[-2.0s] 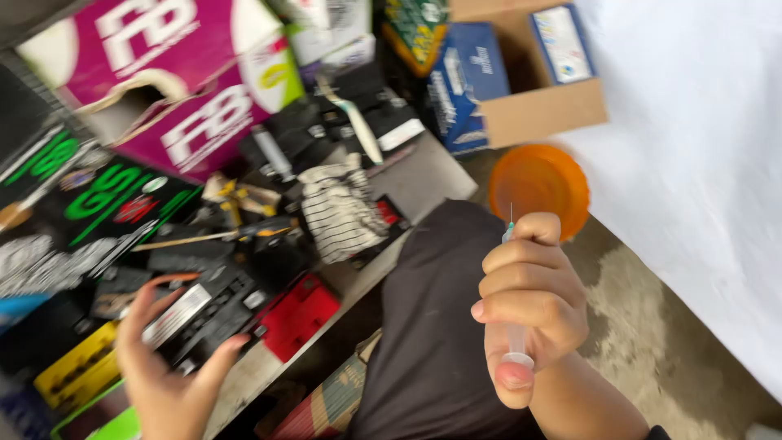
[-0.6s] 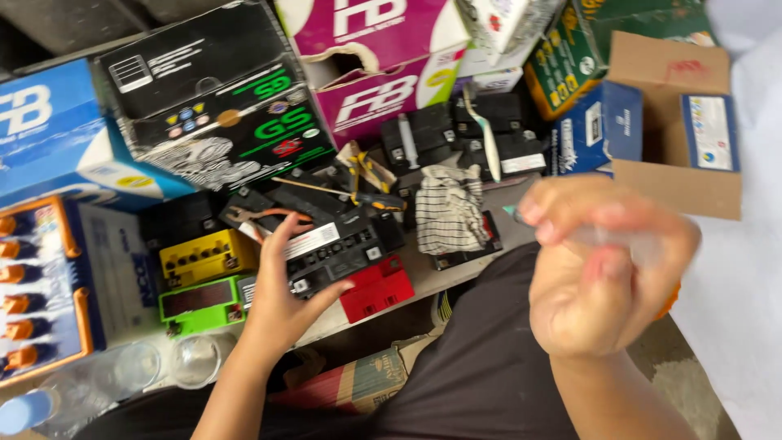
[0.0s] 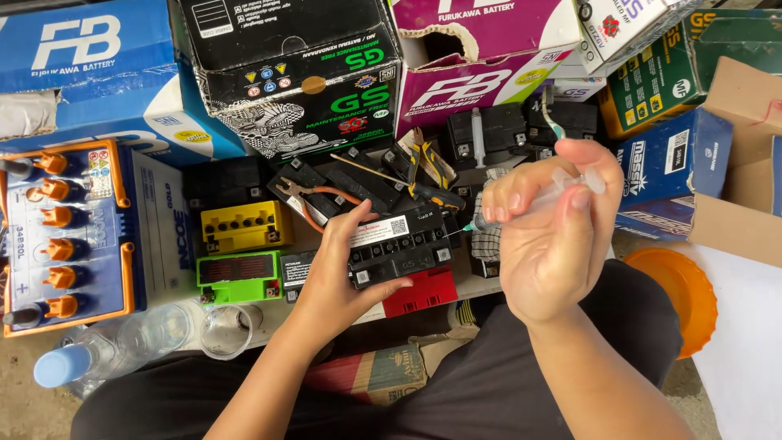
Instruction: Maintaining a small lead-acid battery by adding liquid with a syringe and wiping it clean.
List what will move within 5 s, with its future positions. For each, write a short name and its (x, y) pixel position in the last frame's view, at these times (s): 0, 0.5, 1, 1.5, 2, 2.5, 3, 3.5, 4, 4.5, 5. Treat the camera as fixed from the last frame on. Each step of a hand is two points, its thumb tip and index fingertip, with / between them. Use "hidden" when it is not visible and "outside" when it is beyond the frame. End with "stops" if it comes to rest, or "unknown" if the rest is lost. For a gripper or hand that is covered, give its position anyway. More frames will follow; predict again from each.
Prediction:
clear syringe with green needle hub: (538, 202) (519, 203) (563, 210) (545, 213) (548, 217) (550, 218) (692, 204) (706, 204) (647, 242) (524, 321) (494, 354)
black and white checked cloth: (486, 238) (486, 238) (486, 238) (486, 238) (486, 238) (486, 238) (486, 238) (504, 211) (541, 245) (502, 305) (469, 336)
left hand: (405, 288)/(369, 204) (406, 286)/(370, 203) (415, 293)/(366, 209) (452, 316)/(431, 271) (441, 313)/(430, 284) (447, 312)/(410, 272) (463, 309)/(494, 280) (512, 262)/(512, 221) (526, 253)/(522, 236) (484, 300)/(497, 257) (463, 307)/(477, 290)
right hand: (581, 188)/(568, 147) (547, 195)/(540, 152) (649, 182)/(635, 140) (613, 174)/(594, 144) (615, 179)/(595, 152) (625, 180)/(608, 165) outside/(770, 175) outside (697, 262)/(696, 244) (543, 356)/(537, 325) (518, 361)/(487, 336)

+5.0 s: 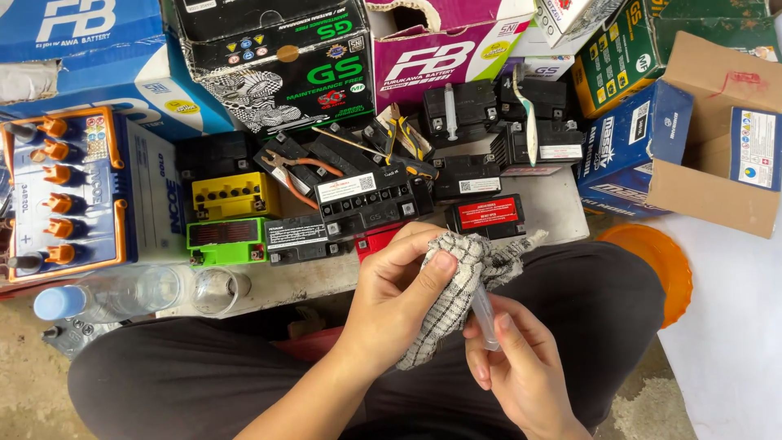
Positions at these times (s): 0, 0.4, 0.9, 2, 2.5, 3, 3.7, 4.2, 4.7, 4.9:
clear syringe with green needle hub: (483, 315) (477, 313) (486, 308) (520, 284) (504, 200) (491, 200) hidden hidden (479, 198) (479, 198)
black and white checked cloth: (455, 287) (440, 281) (411, 263) (361, 255) (332, 275) (376, 287) (456, 195) (385, 172) (339, 185) (396, 164)
left hand: (449, 262)/(463, 246) (426, 256)/(443, 242) (367, 241)/(393, 228) (319, 244)/(328, 215) (279, 256)/(297, 241) (332, 259)/(349, 238) (368, 261)/(314, 186) (381, 239)/(343, 177) stops
right hand: (505, 320)/(476, 299) (500, 321)/(473, 299) (511, 329)/(488, 302) (514, 307)/(534, 275) (499, 208)/(509, 195) (483, 221)/(510, 191) (466, 202)/(474, 163) (406, 202)/(382, 182) (360, 217)/(332, 188) (410, 197)/(393, 168)

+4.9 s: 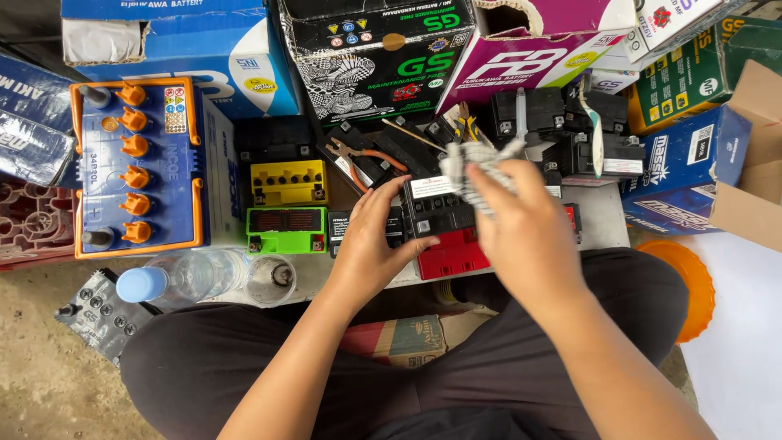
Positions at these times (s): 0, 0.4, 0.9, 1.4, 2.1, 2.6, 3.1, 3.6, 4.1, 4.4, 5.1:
black and white checked cloth: (474, 171) (409, 182) (517, 201) (500, 206) (489, 207) (424, 218) (457, 220) (516, 216) (511, 213) (494, 231) (478, 235)
right hand: (479, 205)/(468, 174) (416, 215)/(400, 182) (513, 207)/(521, 175) (493, 211)/(503, 195) (487, 216)/(478, 188) (429, 230)/(417, 206) (453, 226)/(449, 202) (514, 215)/(513, 191) (513, 216)/(507, 180) (493, 238)/(498, 216) (470, 232)/(477, 223)

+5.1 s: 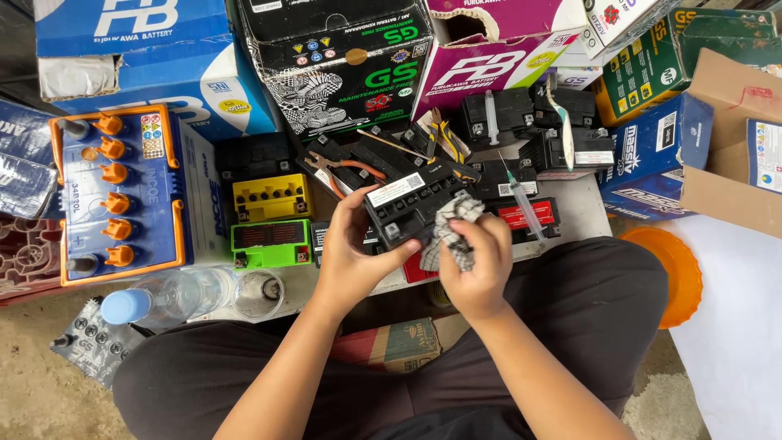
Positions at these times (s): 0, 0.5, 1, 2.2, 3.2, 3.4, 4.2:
small black GS battery: (415, 208) (347, 223) (345, 256) (310, 274) (422, 285) (420, 283) (434, 298)
black and white checked cloth: (453, 232) (412, 232) (398, 270) (370, 329) (475, 307) (472, 308) (485, 279)
left hand: (418, 251)/(375, 191) (313, 223)/(304, 181) (298, 236)/(342, 199) (231, 249)/(313, 199) (380, 254)/(417, 243) (382, 252)/(421, 260) (400, 266)/(429, 263)
right hand: (446, 230)/(451, 221) (408, 231)/(404, 211) (397, 275)/(401, 249) (354, 345)/(358, 337) (468, 304)/(470, 285) (466, 299)/(466, 279) (477, 249)/(481, 236)

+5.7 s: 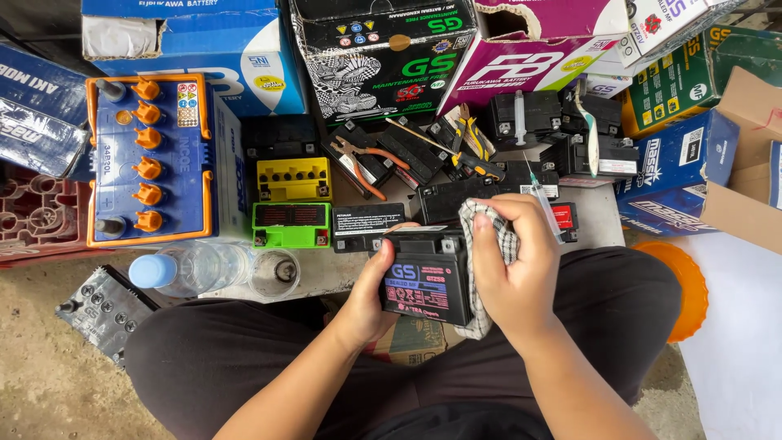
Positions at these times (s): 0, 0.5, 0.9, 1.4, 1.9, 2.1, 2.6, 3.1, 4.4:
small black GS battery: (424, 275) (408, 259) (417, 266) (411, 259) (419, 264) (423, 265) (454, 324) (426, 282) (394, 268)
black and white checked cloth: (484, 254) (466, 298) (487, 249) (485, 285) (493, 302) (494, 304) (466, 284) (507, 288) (455, 255)
left hand: (383, 241)/(415, 223) (359, 230)/(398, 213) (372, 245)/(391, 211) (401, 282)/(376, 214) (414, 296)/(380, 221) (407, 292)/(387, 217) (438, 336)/(437, 253) (413, 299)/(393, 216) (349, 236)/(377, 196)
right hand: (483, 212)/(480, 209) (450, 288)/(449, 264) (486, 213)/(480, 201) (477, 251)/(474, 244) (483, 264)/(481, 254) (495, 272)/(499, 257) (445, 296)/(432, 275) (488, 287)/(480, 266) (442, 223)/(430, 209)

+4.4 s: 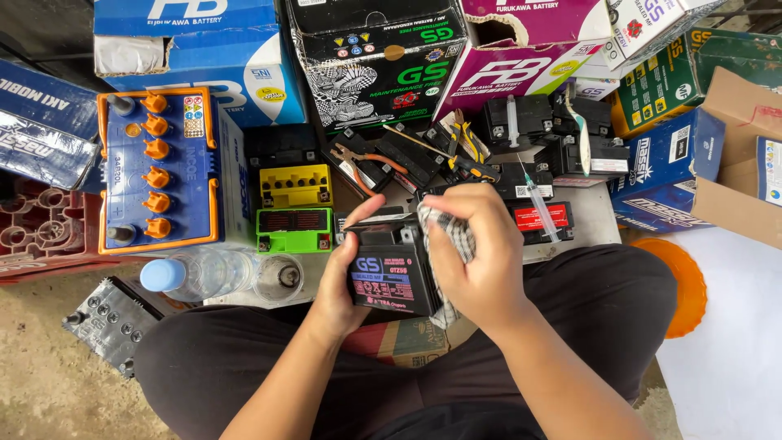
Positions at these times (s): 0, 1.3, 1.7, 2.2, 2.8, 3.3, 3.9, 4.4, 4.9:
small black GS battery: (391, 265) (379, 221) (412, 235) (376, 251) (375, 262) (364, 270) (376, 271) (383, 264) (395, 268)
black and white checked cloth: (448, 247) (448, 296) (463, 298) (430, 318) (496, 204) (414, 240) (434, 251) (427, 274) (442, 267)
left hand: (347, 235)/(373, 196) (312, 211)/(347, 183) (317, 241)/(345, 178) (293, 242)/(370, 187) (316, 249)/(376, 184) (323, 253)/(370, 187) (344, 264)/(367, 189) (367, 270)/(371, 190) (401, 301)/(378, 199)
right hand: (435, 217)/(424, 203) (449, 274)/(456, 255) (435, 250)/(450, 197) (409, 255)/(410, 222) (564, 196)/(545, 152) (406, 262)/(415, 221) (423, 262)/(434, 236) (421, 284)/(433, 259) (435, 278)/(441, 242)

